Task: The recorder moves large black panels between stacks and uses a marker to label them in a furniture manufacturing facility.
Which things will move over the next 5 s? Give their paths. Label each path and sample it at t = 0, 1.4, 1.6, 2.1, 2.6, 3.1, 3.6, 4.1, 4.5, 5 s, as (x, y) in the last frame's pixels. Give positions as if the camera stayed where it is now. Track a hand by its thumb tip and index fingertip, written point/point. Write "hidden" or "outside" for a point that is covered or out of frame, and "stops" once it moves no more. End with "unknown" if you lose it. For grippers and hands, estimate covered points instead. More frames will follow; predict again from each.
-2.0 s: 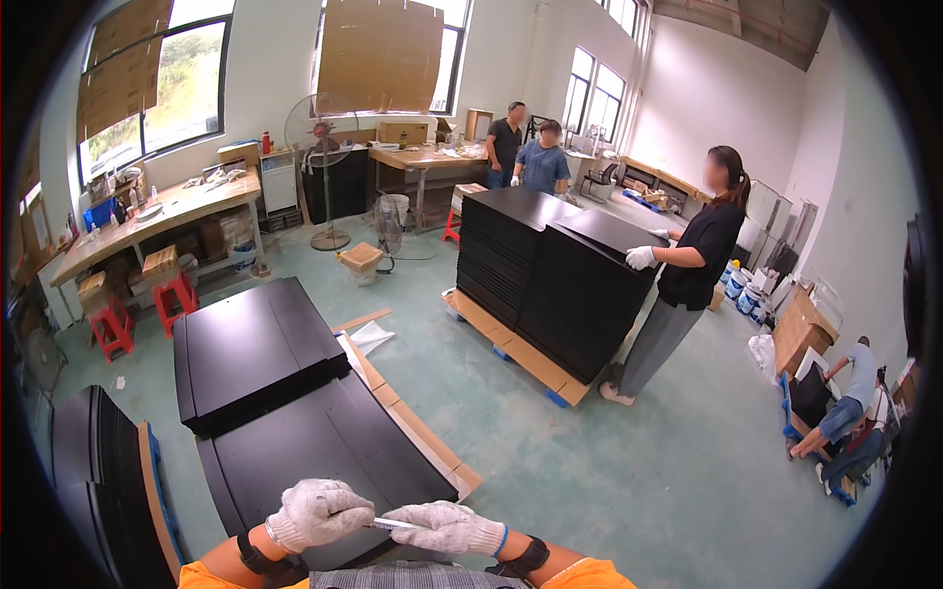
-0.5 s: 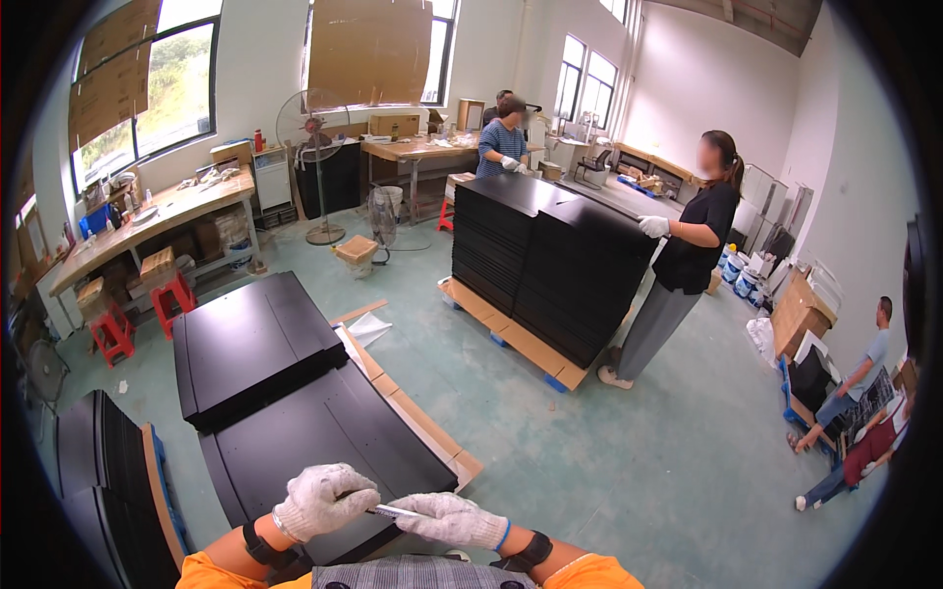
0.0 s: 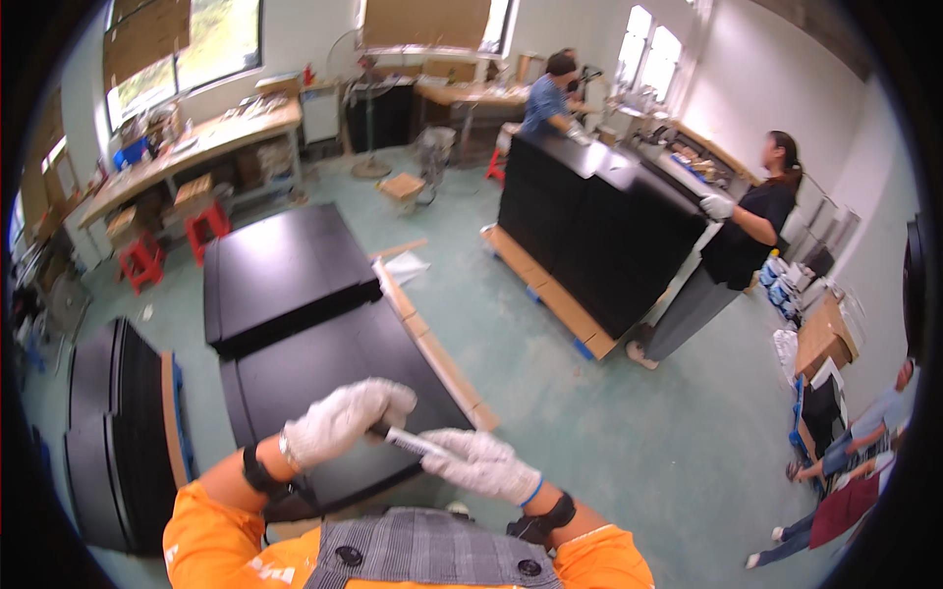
white marker with black cap: (413, 442) (407, 432) (405, 433) (451, 434) (479, 422) (461, 408) (478, 406) (468, 415) (462, 417) (480, 433)
large black panel: (336, 380) (336, 380) (336, 380) (336, 380) (331, 395) (310, 410) (321, 412) (327, 410) (332, 406) (341, 417)
left hand: (379, 395)/(407, 405) (376, 344)/(429, 367) (380, 348)/(428, 368) (322, 372)/(337, 382) (274, 487)/(270, 496) (255, 506)/(253, 511) (270, 501)/(251, 501) (278, 503)/(245, 498) (281, 498)/(248, 498) (298, 524)/(266, 526)
right hand: (428, 463)/(423, 440) (424, 453)/(421, 432) (422, 453)/(419, 434) (463, 451)/(462, 436) (481, 436)/(485, 437) (462, 419)/(471, 419) (477, 418)/(486, 419) (468, 427)/(472, 432) (460, 428)/(470, 429) (481, 443)/(492, 447)

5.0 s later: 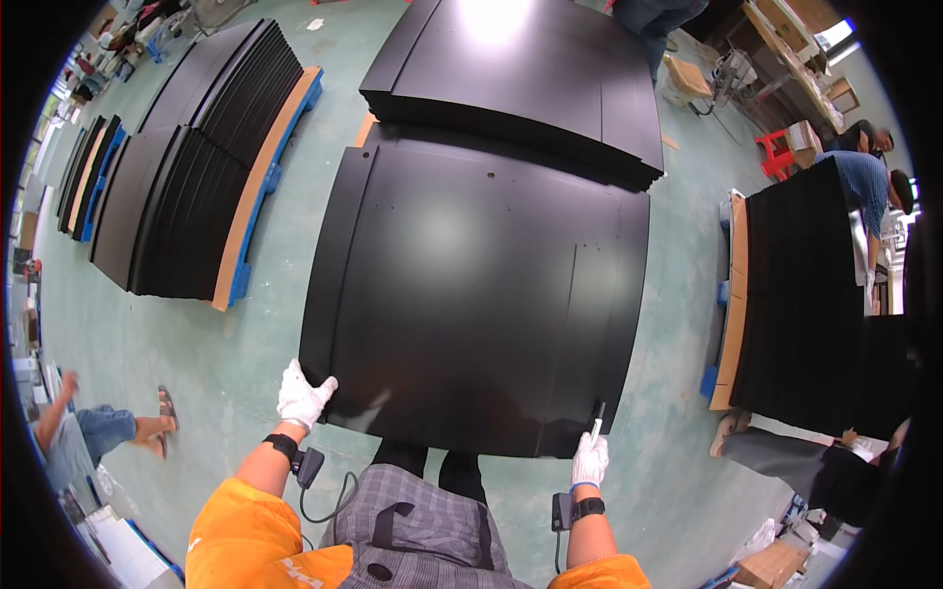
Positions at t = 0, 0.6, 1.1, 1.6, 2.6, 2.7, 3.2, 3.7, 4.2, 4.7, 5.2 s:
white marker with black cap: (597, 426) (552, 300) (460, 154) (469, 135) stops
left hand: (333, 383)/(292, 360) (362, 292)/(336, 253) (364, 283)/(340, 247) (356, 284)/(334, 246) (352, 283)/(331, 245) (353, 283)/(333, 245) (355, 282)/(335, 246) (353, 282)/(333, 246) (351, 282)/(332, 245) (355, 285)/(334, 250) (359, 278)/(336, 249)
right hand: (587, 434)/(590, 442) (551, 317)/(566, 303) (476, 170)/(479, 155) (437, 213)/(457, 182) (508, 216)/(533, 191) (487, 217)/(510, 189) (487, 222)/(511, 194) (573, 223)/(603, 210) (615, 228)/(635, 219) (575, 225)/(601, 209) (487, 216)/(508, 187)

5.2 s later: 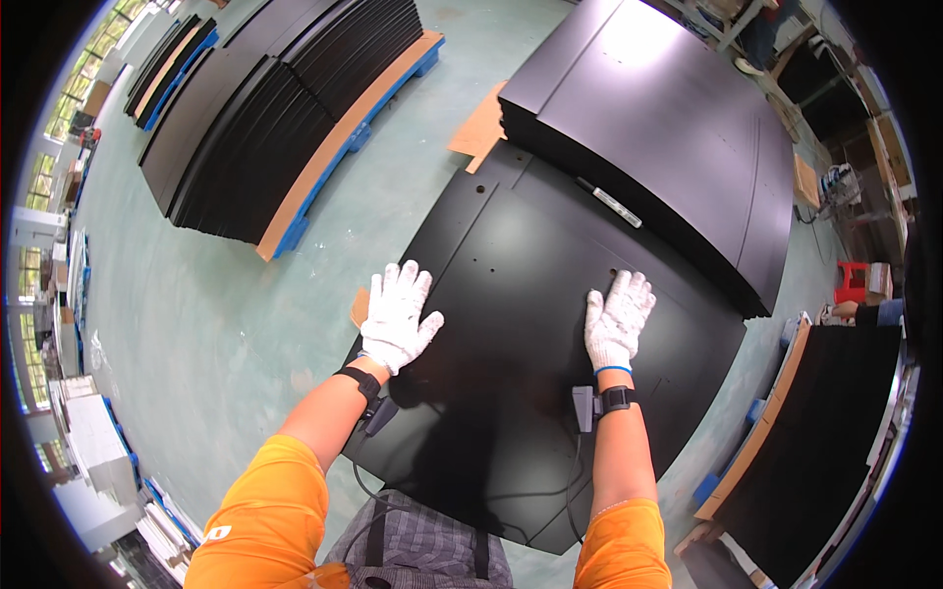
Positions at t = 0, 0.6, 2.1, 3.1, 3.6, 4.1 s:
large black panel: (530, 361) (530, 361) (541, 381) (535, 399) (541, 403) (570, 419)
left hand: (437, 317)/(421, 274) (422, 316)/(407, 279) (395, 358)/(354, 315) (411, 394)/(370, 347) (419, 410)/(382, 366) (430, 405)/(398, 364)
right hand: (595, 296)/(628, 272) (423, 298)/(430, 259) (583, 515)/(570, 519) (606, 530)/(583, 528) (614, 523)/(603, 519) (615, 567)/(624, 552)

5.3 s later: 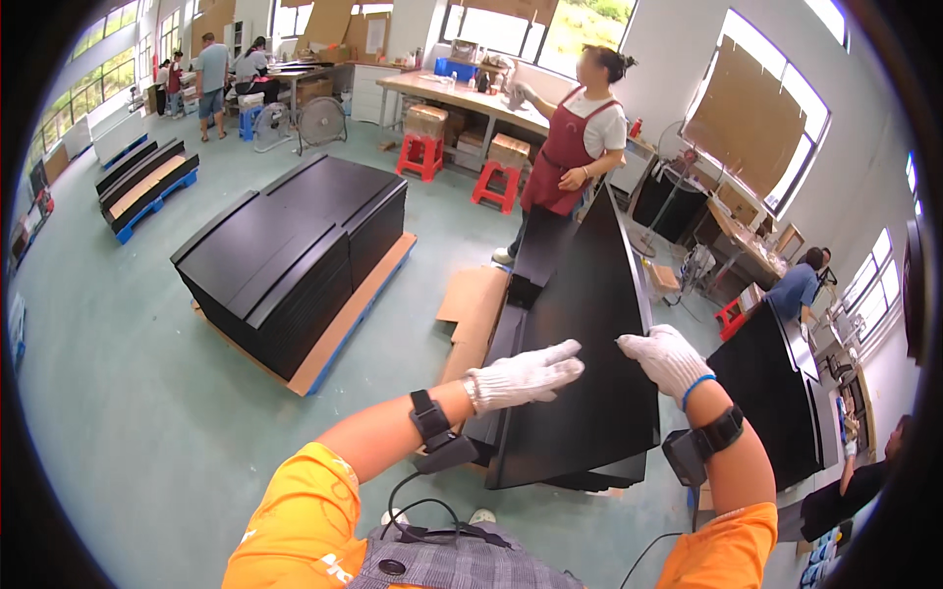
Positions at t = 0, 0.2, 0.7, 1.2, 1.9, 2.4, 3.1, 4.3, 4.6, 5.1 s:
large black panel: (586, 353) (572, 333) (585, 327) (603, 333) (586, 328) (577, 327) (533, 323) (532, 325) (533, 324) (526, 320)
left hand: (576, 373)/(571, 352) (583, 392)/(604, 339) (627, 336)/(610, 350) (655, 339)/(602, 332) (643, 354)/(588, 317) (637, 354)/(581, 316) (612, 349)/(557, 313) (627, 351)/(570, 307) (619, 351)/(566, 306) (613, 350)/(560, 302)
right hand: (632, 357)/(631, 352) (602, 350)/(604, 347) (616, 351)/(615, 355) (640, 342)/(619, 362) (559, 414)/(547, 412) (538, 422)/(521, 434) (482, 447)/(475, 459) (478, 470)/(481, 463) stops

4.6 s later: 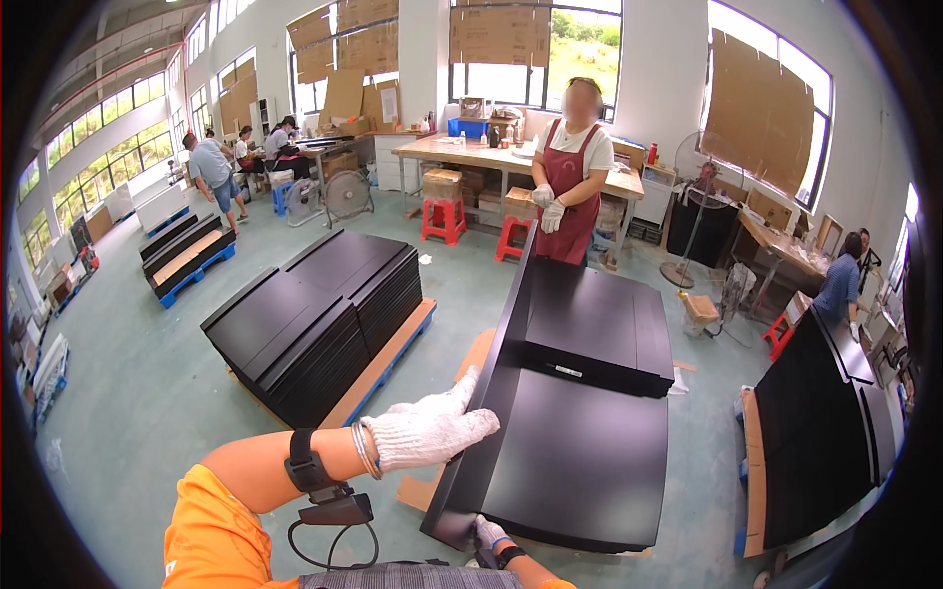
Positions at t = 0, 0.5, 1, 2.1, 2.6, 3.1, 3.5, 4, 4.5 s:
large black panel: (491, 386) (482, 382) (469, 385) (474, 390) (478, 385) (488, 393) (478, 382) (453, 429) (424, 419)
left hand: (496, 422)/(460, 372) (481, 422)/(447, 369) (464, 414)/(430, 367) (465, 433)/(430, 371) (474, 442)/(434, 379) (478, 429)/(446, 371) (472, 359)/(476, 401) (483, 393)/(483, 384) (370, 393)/(420, 387)
right hand: (474, 529)/(476, 524) (468, 529)/(473, 526) (474, 496)/(471, 497) (495, 241)/(506, 228) (506, 231)/(505, 228) (499, 258)/(495, 244) (491, 297)/(497, 268) (413, 432)/(479, 378) (459, 518)/(452, 526)

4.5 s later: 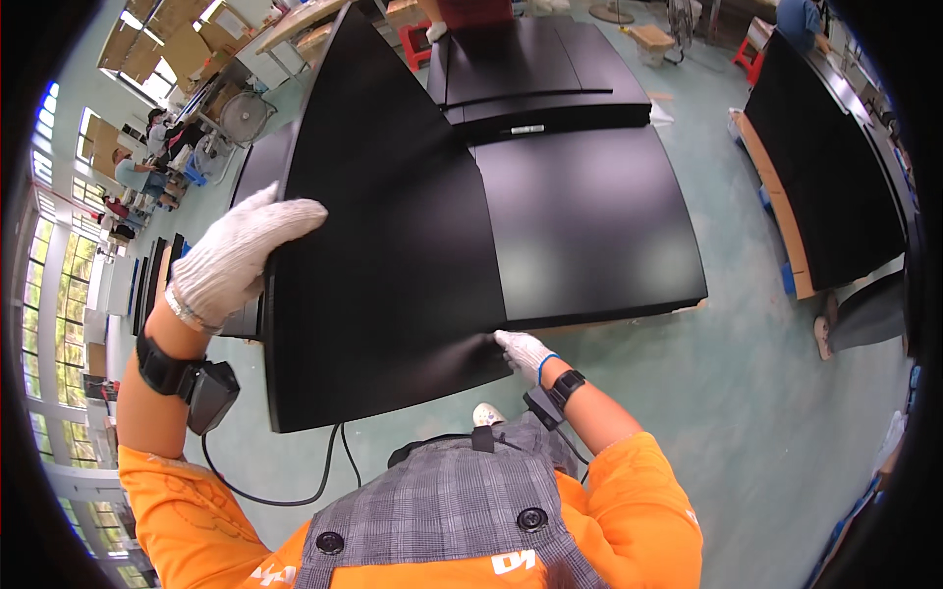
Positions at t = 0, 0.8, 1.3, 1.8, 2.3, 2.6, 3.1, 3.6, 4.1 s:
large black panel: (383, 250) (357, 248) (364, 265) (393, 275) (415, 292) (418, 290) (408, 275) (422, 283) (398, 278)
left hand: (279, 266)/(314, 223) (226, 278)/(236, 249) (232, 312)/(240, 289) (285, 328)/(288, 321) (306, 322)/(307, 325) (312, 324)/(312, 327) (320, 323)/(327, 330) (339, 329)/(347, 344) (328, 331)/(333, 346)
right hand: (494, 334)/(492, 345) (508, 334)/(497, 347) (507, 332)/(499, 347) (511, 333)/(516, 345) (522, 404)/(523, 407) (514, 383)/(535, 375) (484, 279)/(511, 260) (513, 241)/(525, 250) (516, 227)/(522, 240)

